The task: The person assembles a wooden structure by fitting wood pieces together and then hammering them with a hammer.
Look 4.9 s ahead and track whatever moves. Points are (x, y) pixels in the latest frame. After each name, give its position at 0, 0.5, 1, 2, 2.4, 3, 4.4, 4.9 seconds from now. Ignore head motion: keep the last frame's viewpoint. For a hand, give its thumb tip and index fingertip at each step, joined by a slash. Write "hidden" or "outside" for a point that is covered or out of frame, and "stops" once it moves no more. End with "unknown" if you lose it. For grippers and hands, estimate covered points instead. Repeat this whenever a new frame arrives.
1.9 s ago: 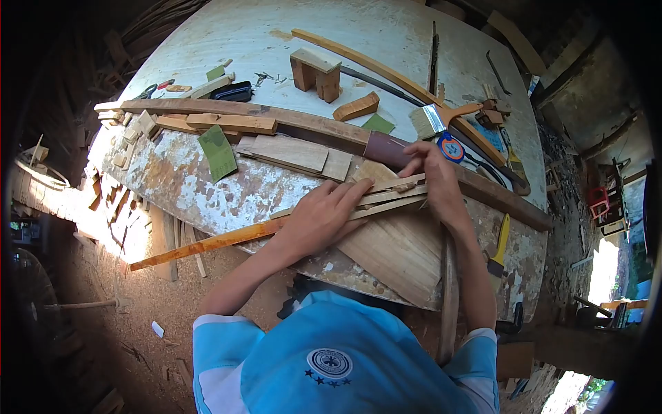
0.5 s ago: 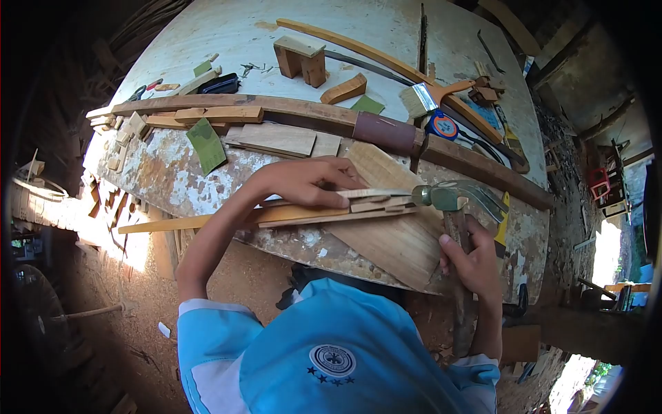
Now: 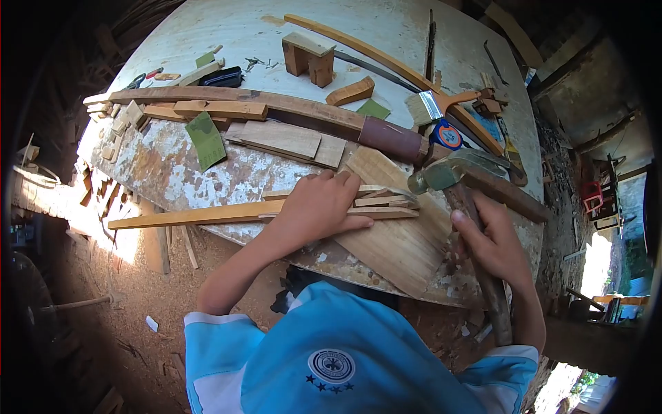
claw hammer with wooden handle: (474, 233) (452, 254) (443, 255) (465, 259) (466, 257) (445, 222) (459, 248) (461, 248)
left hand: (370, 224)/(343, 193) (366, 225)/(342, 198) (360, 227)/(340, 198) (358, 226)/(337, 198) stops
right hand: (454, 214)/(455, 216) (445, 234)/(439, 235) (432, 240)/(427, 229) (437, 264)/(446, 237) (435, 266)/(450, 236) (415, 227)/(423, 180) (461, 228)/(454, 212) (450, 233)/(451, 212)

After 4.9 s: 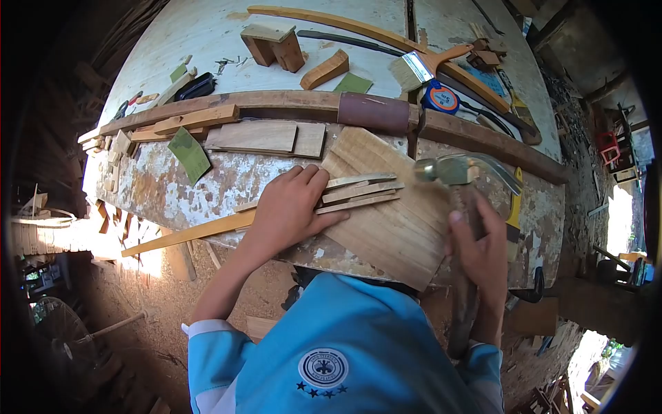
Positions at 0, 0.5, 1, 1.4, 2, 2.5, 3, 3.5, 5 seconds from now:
long wooden stick assembly with layered pointed slats: (252, 217) (245, 199) (268, 201) (271, 217) (268, 218) (282, 228) (276, 238) (270, 233) (248, 185)
claw hammer with wooden handle: (468, 230) (461, 230) (470, 250) stops
left hand: (345, 215)/(322, 183) (326, 203)/(348, 133) (337, 179)/(364, 147) (392, 190)/(375, 163) (387, 205)/(375, 156) (392, 235)/(382, 176) (393, 247)/(381, 189) (403, 218)/(386, 181) (370, 216)/(359, 161)
right hand: (451, 216)/(452, 189) (448, 231)/(454, 199) (412, 187)/(425, 138) (426, 160)/(423, 162) (430, 148)/(425, 148) (436, 201)/(429, 179) (435, 218)/(430, 202) (430, 208)/(418, 162) (391, 199)/(386, 162)

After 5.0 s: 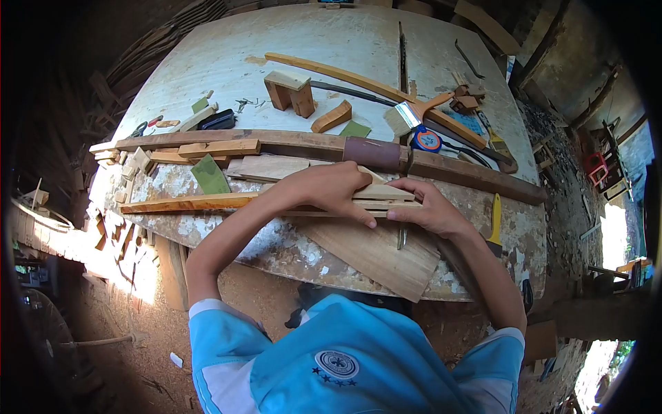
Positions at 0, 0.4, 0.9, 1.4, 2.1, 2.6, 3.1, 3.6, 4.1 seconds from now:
claw hammer with wooden handle: (451, 253) (451, 253) (451, 253) (451, 253) (450, 248) (479, 245) stops
small flat rectangular wood block: hidden hidden hidden hidden (483, 245) (483, 245) (483, 245) (486, 232) (487, 237)
left hand: (370, 230)/(360, 190) (333, 224)/(341, 183) (351, 212)/(355, 184) (353, 214)/(363, 183) (363, 228)/(367, 192) (378, 224)/(378, 200) (381, 224)/(379, 201) (378, 233)/(385, 202) (382, 234)/(394, 199)
right hand: (387, 215)/(381, 190) (384, 205)/(379, 187) (386, 192)/(379, 186) (396, 173)/(379, 189) (439, 255)/(451, 232) (472, 246)/(484, 232) (500, 238)/(502, 222) (491, 239)/(493, 223) (482, 238)/(485, 223)

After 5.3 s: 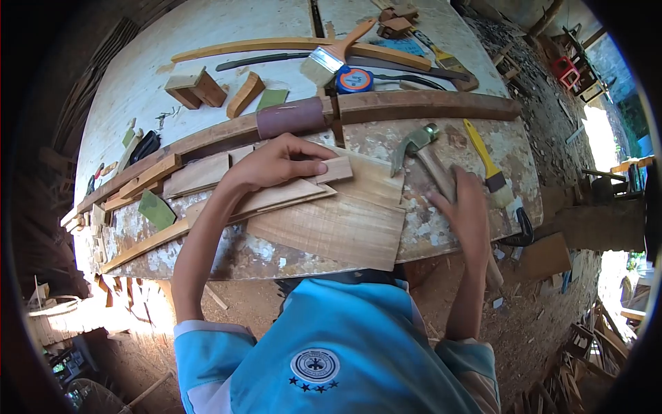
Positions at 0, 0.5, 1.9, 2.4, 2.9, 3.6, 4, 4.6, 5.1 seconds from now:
long wooden stick assembly with layered pointed slats: (207, 215) (207, 215) (207, 215) (207, 215) (207, 215) (207, 215) (189, 217) (208, 218) (208, 221)
claw hammer with wooden handle: (446, 186) (435, 220) (463, 188) (426, 207) (397, 210) (455, 190) (461, 194) stops
small flat rectangular wood block: (333, 171) (334, 173) (324, 174) (319, 176) (308, 181) (311, 145) stops
left hand: (327, 171)/(333, 165) (326, 170)/(335, 164) (314, 171)/(319, 170) (312, 171)/(309, 172) (303, 174)/(300, 174) (304, 134)/(308, 126) (264, 231)/(247, 174) (291, 211)/(274, 175) (288, 216)/(274, 180)
right hand: (438, 191)/(456, 167) (421, 226)/(421, 200) (443, 181)/(439, 166) (410, 195)/(409, 182) (386, 202)/(382, 194) (421, 187)/(425, 146) (301, 191)/(298, 177) (344, 156)/(331, 154) (322, 179)/(314, 166)

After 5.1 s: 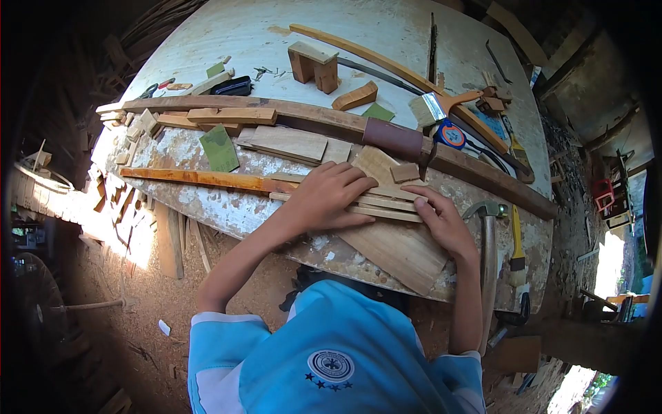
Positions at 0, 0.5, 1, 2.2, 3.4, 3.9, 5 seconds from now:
left hand: (368, 218)/(373, 183) (351, 222)/(379, 189) (350, 236)/(379, 202) (276, 74)/(276, 73) (274, 122)/(281, 104) (376, 187)/(373, 180) (376, 195)/(376, 182)
right hand: (412, 202)/(404, 189) (399, 232)/(392, 203) (388, 243)/(389, 209) (397, 231)/(408, 196) (389, 238)/(397, 202) (400, 212)/(401, 187) (401, 212)/(402, 183)

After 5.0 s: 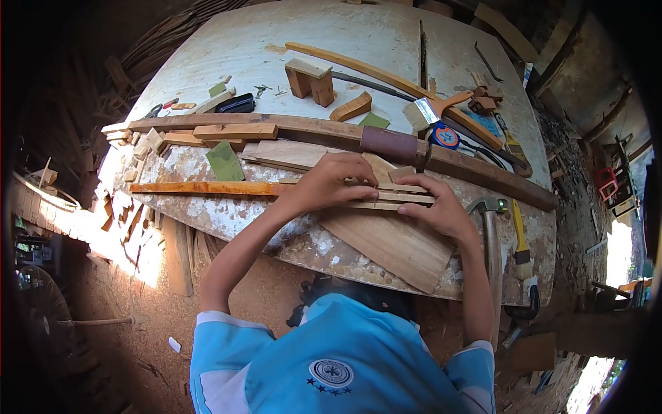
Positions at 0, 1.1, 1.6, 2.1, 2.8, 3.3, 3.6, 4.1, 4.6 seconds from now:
claw hammer with wooden handle: (493, 259) (493, 259) (493, 259) (493, 259) (491, 251) (475, 261) (447, 226) (433, 228) (456, 225)
left hand: (374, 196)/(373, 183) (374, 196)/(372, 185) (373, 196)/(373, 186) (365, 185)/(367, 175) (379, 193)/(387, 173) (379, 192)/(384, 170) (380, 192)/(384, 170) (378, 195)/(384, 173) (379, 192)/(383, 186)
right hand: (399, 211)/(399, 184) (399, 215)/(398, 185) (398, 216)/(397, 185) (399, 219)/(403, 186) (482, 234)/(502, 211) (479, 224)/(463, 225) (429, 200)/(426, 182) (415, 203)/(414, 187) (420, 210)/(436, 179)

